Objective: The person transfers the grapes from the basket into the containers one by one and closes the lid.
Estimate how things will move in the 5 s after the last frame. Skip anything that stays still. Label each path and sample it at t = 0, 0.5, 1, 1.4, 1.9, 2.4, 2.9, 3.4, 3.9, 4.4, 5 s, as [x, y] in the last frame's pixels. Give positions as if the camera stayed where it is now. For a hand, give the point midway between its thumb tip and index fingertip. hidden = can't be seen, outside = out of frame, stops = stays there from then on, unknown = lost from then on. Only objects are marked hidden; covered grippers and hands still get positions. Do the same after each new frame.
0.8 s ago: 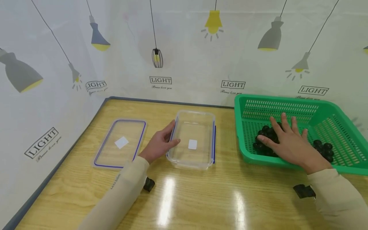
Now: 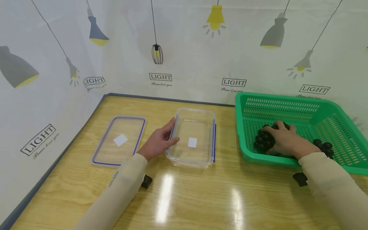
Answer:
bunch of dark grapes: [269, 137] [268, 139] [268, 139] [269, 135] [257, 105] [192, 119] [191, 125] [190, 130] [190, 127] stops
right hand: [259, 140] [260, 139] [259, 140] [263, 132] [250, 106] [192, 118] [189, 121] [191, 129] [192, 127] [191, 127] [197, 119]

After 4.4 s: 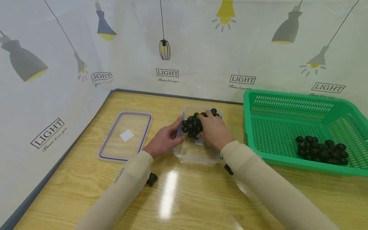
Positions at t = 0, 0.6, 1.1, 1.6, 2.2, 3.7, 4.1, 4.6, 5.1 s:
bunch of dark grapes: [321, 151] [321, 151] [321, 151] [318, 149] [314, 147] hidden [302, 117] [220, 121] [192, 135]
right hand: [197, 125] [204, 117] [297, 123] [305, 145] [302, 143] unknown

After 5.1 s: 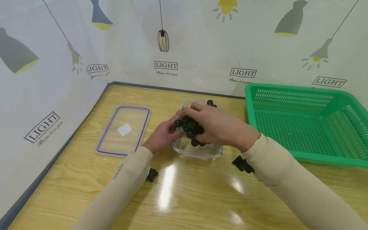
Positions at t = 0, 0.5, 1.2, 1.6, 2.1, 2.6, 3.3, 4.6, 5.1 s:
bunch of dark grapes: [193, 130] [195, 135] [196, 137] [194, 138] [193, 138] [191, 138] [192, 138] [200, 138] [200, 138]
left hand: [184, 119] [183, 118] [183, 118] [183, 119] [183, 118] [181, 117] [182, 117] [110, 118] [112, 115]
right hand: [189, 128] [189, 128] [195, 122] [191, 123] [190, 121] [186, 123] [187, 120] [149, 122] [148, 118]

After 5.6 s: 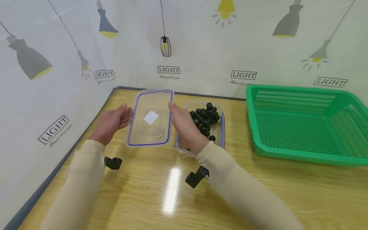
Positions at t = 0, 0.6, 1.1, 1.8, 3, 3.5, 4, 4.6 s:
clear lid with blue seal: [151, 118] [205, 118] [215, 113] [218, 90] [207, 108] [201, 121] [201, 124] [201, 125]
left hand: [133, 107] [183, 103] [194, 101] [184, 88] [183, 102] [183, 117] [186, 120] [187, 122]
right hand: [171, 103] [235, 101] [245, 104] [249, 91] [231, 105] [223, 117] [220, 121] [220, 123]

